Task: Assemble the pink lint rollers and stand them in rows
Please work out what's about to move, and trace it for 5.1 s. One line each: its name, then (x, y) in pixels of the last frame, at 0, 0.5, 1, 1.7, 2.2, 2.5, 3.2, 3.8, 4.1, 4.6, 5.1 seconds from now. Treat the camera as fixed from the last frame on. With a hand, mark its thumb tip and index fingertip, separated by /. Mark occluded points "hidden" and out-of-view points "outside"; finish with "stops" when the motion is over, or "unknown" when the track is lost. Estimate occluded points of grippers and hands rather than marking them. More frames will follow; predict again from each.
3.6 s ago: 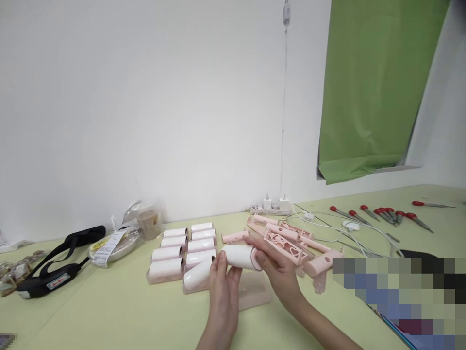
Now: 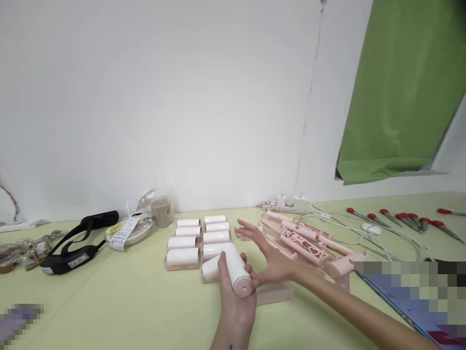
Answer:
white lint roll: (236, 268) (228, 262) (258, 274) (259, 286) (253, 333) (253, 339) (293, 261) (271, 311) (279, 319) stops
clear pink roller cover: (275, 292) (275, 292) (275, 292) (275, 292) (275, 292) (275, 292) (273, 286) (281, 325) stops
pink roller frame: (259, 244) (268, 261) (282, 287) (273, 298) (273, 341) (276, 338) (298, 250) (256, 291) (276, 301) stops
clear pink handle tube: hidden hidden hidden hidden hidden hidden hidden hidden (277, 260) (276, 264) (275, 287)
round pink end cap: (244, 288) (238, 281) (269, 304) hidden hidden hidden hidden hidden hidden hidden hidden
left hand: (228, 251)/(236, 252) (218, 247)/(225, 246) (247, 252)/(237, 245) (272, 308)/(257, 258) unknown
right hand: (245, 277)/(233, 236) (240, 212)/(239, 212) (281, 247)/(269, 254) (277, 283)/(266, 270) (283, 346)/(282, 343) outside/(280, 349) (300, 241)/(288, 227) (258, 299)/(246, 288) (269, 258)/(265, 254) (283, 272)/(276, 260) (284, 300)/(290, 292)

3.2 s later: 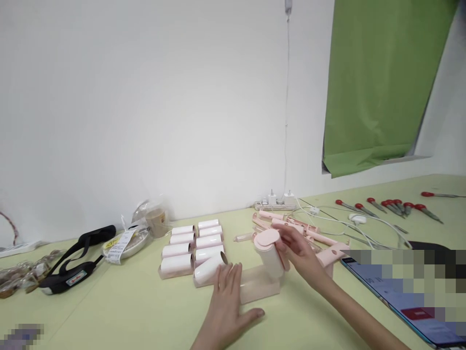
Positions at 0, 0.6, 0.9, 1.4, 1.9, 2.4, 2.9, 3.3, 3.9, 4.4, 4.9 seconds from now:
white lint roll: (272, 259) (255, 308) (265, 316) (264, 314) (264, 314) (270, 317) (248, 317) (249, 316) (254, 313) (250, 317) (250, 316)
clear pink roller cover: (258, 285) (266, 321) (267, 323) (266, 322) (266, 322) (273, 323) (249, 325) (250, 325) (255, 319) (251, 326) (250, 325)
pink roller frame: (277, 248) (242, 291) (262, 299) (263, 299) (261, 299) (261, 308) (245, 300) (249, 297) (257, 298) (254, 300) (254, 301)
clear pink handle tube: hidden hidden (264, 259) (260, 263) (259, 285) (263, 292) (241, 276) (243, 283) (240, 271) stops
left hand: (254, 306)/(242, 266) (252, 328)/(241, 286) (250, 329)/(243, 286) (248, 321)/(235, 279) (249, 323)/(240, 284) (259, 335)/(246, 314) (233, 333)/(219, 282) (256, 262)/(252, 250) (255, 266)/(259, 269) (253, 272)/(252, 276) (255, 274)/(249, 280)
right hand: (277, 240)/(268, 226) (242, 298)/(232, 290) (256, 258)/(253, 255) (265, 270)/(260, 260) (265, 297)/(271, 288) (259, 316)/(267, 299) (286, 245)/(284, 250) (307, 236)/(298, 238) (284, 235)/(286, 238) (244, 261)/(242, 255) (237, 265)/(237, 264)

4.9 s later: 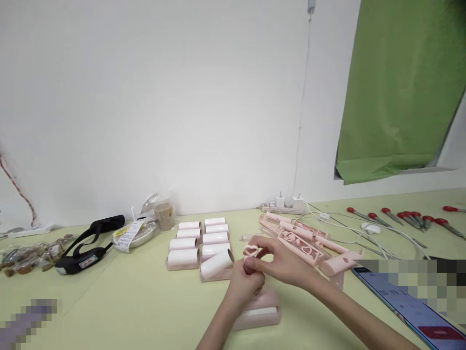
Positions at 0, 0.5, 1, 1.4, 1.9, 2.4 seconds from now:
clear pink roller cover: (258, 323) (260, 323) (262, 330) (263, 320) (267, 306) (270, 295)
pink roller frame: (262, 299) (263, 300) (263, 306) (265, 299) (266, 292) (267, 287)
clear pink handle tube: (250, 267) (250, 268) (255, 290) (254, 288) hidden hidden
left hand: (263, 274)/(257, 278) (265, 270)/(263, 276) (246, 263)/(260, 280) (236, 262)/(257, 276) unknown
right hand: (247, 261)/(247, 261) (250, 256)/(258, 265) (232, 255)/(233, 262) (235, 255)/(220, 244) (237, 266)/(227, 273) (232, 261)/(223, 265)

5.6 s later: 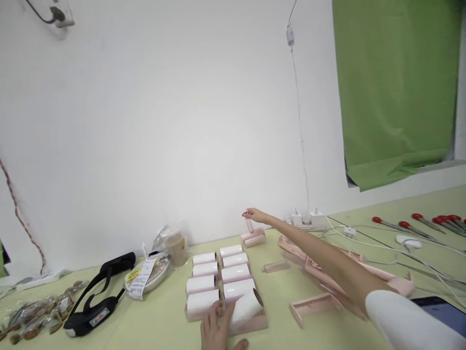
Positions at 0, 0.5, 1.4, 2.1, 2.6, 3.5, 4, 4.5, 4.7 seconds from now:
white lint roll: (245, 308) (250, 292) (320, 284) (312, 321) (309, 336) (292, 309) (263, 312) (257, 308) (263, 312)
clear pink roller cover: (250, 326) (265, 325) (273, 315) (298, 331) stops
round pink end cap: hidden hidden hidden (263, 286) (278, 299) hidden hidden hidden hidden
round pink end cap: hidden hidden (297, 281) (297, 332) outside (281, 343) (274, 339) (270, 335) (274, 337)
pink roller frame: (315, 306) (315, 306) (315, 306) (315, 306) (315, 306) (315, 306) (310, 309) (300, 300) (296, 308)
left hand: (238, 343)/(233, 307) (249, 309)/(236, 293) (251, 316)/(240, 293) (268, 289)/(263, 275) (278, 300)/(275, 283) (266, 289)/(272, 286) (244, 284)/(256, 286) (240, 284)/(250, 288) (243, 285)/(259, 292)

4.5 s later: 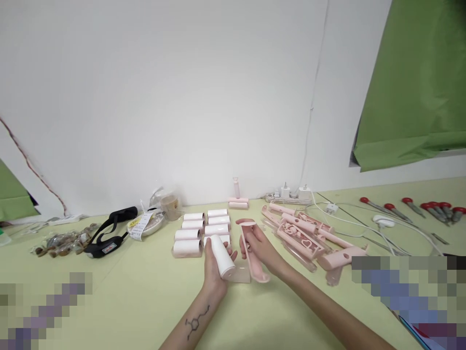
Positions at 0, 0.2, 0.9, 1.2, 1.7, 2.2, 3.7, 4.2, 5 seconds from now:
white lint roll: (221, 255) (225, 258) (240, 267) (248, 271) (268, 307) (249, 284) (261, 290) stops
clear pink roller cover: (242, 274) (242, 274) (242, 274) (242, 274) (242, 274) (242, 274) (257, 295) (258, 294) (261, 297)
pink roller frame: (254, 253) (246, 258) (254, 277) (261, 281) (285, 310) (262, 287) (261, 279) (261, 277) (255, 285)
clear pink handle tube: (253, 228) (253, 228) (253, 228) (253, 228) (253, 228) (253, 228) (248, 229) (265, 263) (257, 262)
right hand: (245, 232)/(238, 226) (242, 239)/(236, 236) (249, 237)/(247, 237) (256, 244)/(254, 244) (284, 316)/(284, 315) (279, 305)/(270, 268) (253, 233)/(250, 227) (274, 263)/(266, 260) (260, 270)/(259, 273)

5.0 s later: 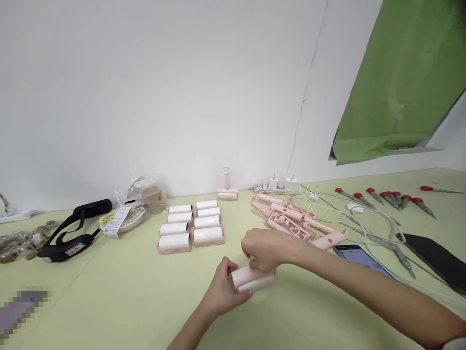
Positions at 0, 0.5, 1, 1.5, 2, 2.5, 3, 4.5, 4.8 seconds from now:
white lint roll: (257, 283) (250, 281) (256, 285) (256, 285) (254, 284) (260, 287) (261, 285) (231, 200) (231, 200)
clear pink roller cover: (258, 288) (253, 286) (257, 290) (257, 291) (254, 290) (260, 292) (260, 289) (231, 202) (231, 202)
pink roller frame: (249, 275) (248, 271) (259, 271) (260, 273) (259, 272) (262, 276) (261, 278) (230, 194) (230, 194)
clear pink handle tube: (253, 253) (248, 253) (249, 253) (248, 253) (250, 255) (253, 268) (252, 270) (229, 183) (229, 183)
pink heart-shaped handle cap: hidden hidden hidden (257, 237) (253, 239) (256, 243) (253, 240) (229, 171) (229, 171)
white lint roll in clear cover: (175, 243) (175, 243) (175, 243) (175, 243) (175, 243) (175, 243) (175, 243) (186, 239) (246, 244)
left hand: (248, 293)/(237, 274) (240, 291)/(235, 270) (268, 253)/(260, 239) (266, 247)/(264, 255) (265, 249)/(261, 259) (251, 247)/(258, 249) (255, 245)/(255, 252) (186, 233)/(177, 220) (250, 228)/(244, 222)
right hand: (259, 261)/(257, 264) (273, 215)/(272, 218) (279, 219)/(281, 221) (257, 235)/(252, 239) (254, 240)/(253, 246) (246, 246)/(233, 248) (246, 251)/(236, 249) (239, 241)/(230, 234) (257, 225)/(237, 234)

